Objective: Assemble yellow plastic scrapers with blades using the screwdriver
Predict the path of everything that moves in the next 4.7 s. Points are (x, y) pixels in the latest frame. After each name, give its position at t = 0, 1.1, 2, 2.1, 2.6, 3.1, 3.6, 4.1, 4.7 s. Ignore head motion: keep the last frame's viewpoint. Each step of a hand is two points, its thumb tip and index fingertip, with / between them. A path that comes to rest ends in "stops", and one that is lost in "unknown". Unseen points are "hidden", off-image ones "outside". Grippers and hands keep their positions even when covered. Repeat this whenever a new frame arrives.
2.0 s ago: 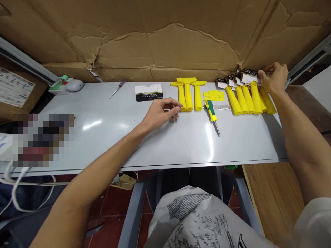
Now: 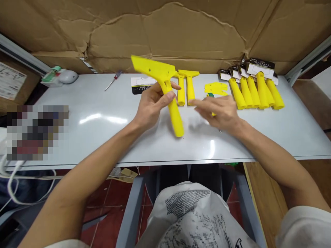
yellow scraper handle: (167, 90) (180, 125) (179, 127) (179, 127) (179, 127) (180, 125) (182, 126) stops
metal scraper blade: hidden (224, 101) (222, 89) (223, 85) (198, 117) stops
yellow plastic clamp plate: (216, 89) (216, 89) (216, 89) (216, 89) (216, 89) (216, 87) (206, 86) stops
left hand: (176, 92)/(179, 90) (186, 124)/(191, 124) (186, 124)/(189, 122) (186, 119)/(189, 116) (186, 103)/(185, 104) (189, 125)/(194, 124) (189, 130)/(200, 126) stops
right hand: (193, 106)/(183, 102) (222, 96)/(219, 96) (225, 90)/(225, 91) (221, 87)/(224, 89) (202, 90)/(204, 94) (221, 90)/(213, 86) (210, 90)/(205, 86) (226, 100)/(222, 98) (218, 99)/(215, 95)

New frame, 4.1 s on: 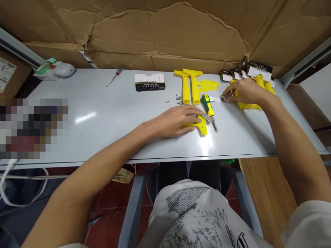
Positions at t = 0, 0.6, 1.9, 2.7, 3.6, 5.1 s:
green and yellow screwdriver: (209, 110) (209, 110) (210, 111) (161, 112) stops
stack of metal blades: (217, 99) (218, 98) (216, 98) (216, 98) (211, 97) (210, 97)
left hand: (194, 127)/(204, 125) (195, 128)/(203, 124) (195, 127)/(201, 124) (195, 128)/(199, 129) stops
right hand: (228, 100)/(224, 98) (220, 99)/(218, 95) (209, 99)/(208, 92) (162, 109)/(141, 105) (216, 96)/(220, 93) (207, 90)/(206, 86)

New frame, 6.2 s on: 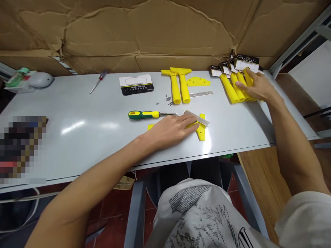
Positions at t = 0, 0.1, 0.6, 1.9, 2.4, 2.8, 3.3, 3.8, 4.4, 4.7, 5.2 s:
metal scraper blade: (197, 118) (197, 118) (197, 118) (207, 83) (184, 101) (186, 104) (187, 105) (186, 106) (187, 108) (190, 106) (190, 102)
yellow scraper with card sleeve: (248, 76) (246, 76) (239, 76) (236, 78) stops
bunch of sleeved yellow scrapers: (235, 84) (234, 84) (226, 84) (223, 84) stops
left hand: (191, 126)/(194, 126) (191, 126)/(195, 126) (190, 126)/(195, 126) (183, 111)/(182, 104) (188, 102)/(176, 108) (186, 102)/(175, 109) (185, 104)/(181, 112) (174, 100)/(174, 112) (175, 108)/(175, 117) (178, 108)/(180, 116) (164, 102)/(165, 96)
right hand: (236, 83)/(248, 69) (232, 85)/(244, 70) (222, 84)/(236, 70) (196, 101)/(206, 95) (187, 116)/(196, 114) (190, 117)/(197, 115) (198, 108)/(200, 113) (198, 117)/(197, 112) (206, 106)/(200, 108) (210, 99)/(203, 103) (204, 101)/(207, 99)

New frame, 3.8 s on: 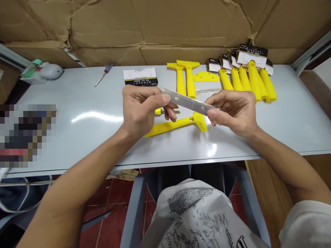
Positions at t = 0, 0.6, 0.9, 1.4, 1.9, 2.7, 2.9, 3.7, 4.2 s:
yellow scraper handle: (181, 123) (181, 123) (181, 123) (181, 123) (181, 123) (186, 118) (185, 118) (184, 121) (183, 121)
metal scraper blade: (189, 103) (190, 106) (194, 104) (195, 99) (203, 101) (207, 114) (206, 115) (201, 120) (200, 121)
left hand: (176, 96)/(175, 110) (176, 106)/(176, 116) (179, 106)/(182, 115) (166, 98)/(168, 91) (173, 102)/(187, 97) (190, 119)/(193, 115) (191, 119)/(193, 116) (182, 122)/(197, 118) (184, 123)/(196, 119)
right hand: (201, 119)/(202, 111) (212, 105)/(205, 107) (218, 97)/(209, 102) (211, 99)/(214, 96) (211, 107)/(213, 95) (197, 106)/(210, 110) (195, 105)/(210, 108) (194, 102)/(201, 100) (198, 78)/(195, 79)

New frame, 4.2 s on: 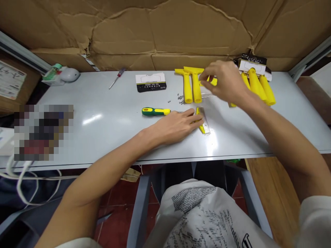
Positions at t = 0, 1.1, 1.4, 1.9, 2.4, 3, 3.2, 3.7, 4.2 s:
yellow scraper handle: (189, 121) (191, 118) (191, 115) (191, 111) (193, 113) (193, 112) (193, 112) (185, 115) (156, 94)
metal scraper blade: (205, 121) (206, 116) (207, 111) (207, 106) (206, 103) (209, 101) (211, 101) (206, 106) (169, 73)
yellow plastic clamp plate: (211, 81) (232, 87) (236, 85) (213, 104) (210, 103) (209, 102) (208, 103) (202, 108) (165, 76)
left hand: (190, 123)/(201, 120) (192, 122)/(201, 120) (192, 119)/(204, 115) (185, 114)/(205, 108) (189, 114)/(197, 107) (189, 112)/(199, 105) (191, 113)/(199, 105) (208, 116)/(195, 101) (177, 85)/(166, 74)
right hand: (204, 83)/(201, 83) (225, 91)/(220, 81) (226, 97)/(230, 80) (208, 109)/(213, 106) (202, 105)/(210, 104) (202, 104)/(208, 102) (201, 105)/(207, 104) (197, 113)/(205, 111) (182, 114)/(174, 110)

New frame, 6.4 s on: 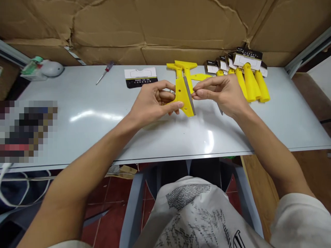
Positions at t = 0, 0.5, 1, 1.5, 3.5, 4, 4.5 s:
yellow scraper handle: (172, 103) (175, 108) (177, 112) (176, 111) (141, 89) (141, 89) (144, 90)
metal scraper blade: (189, 94) (195, 102) (198, 108) (196, 106) (151, 61) (151, 63) (156, 69)
yellow plastic clamp plate: (183, 96) (189, 103) (192, 108) (190, 107) (146, 65) (147, 67) (151, 72)
left hand: (191, 109)/(178, 95) (194, 114)/(179, 98) (196, 118)/(180, 102) (197, 118)/(182, 101) (159, 71)/(143, 67) (158, 72)/(143, 67) (165, 78)/(148, 71)
right hand: (192, 92)/(196, 89) (188, 93)/(192, 92) (180, 100)/(189, 105) (181, 96)/(190, 106) unknown

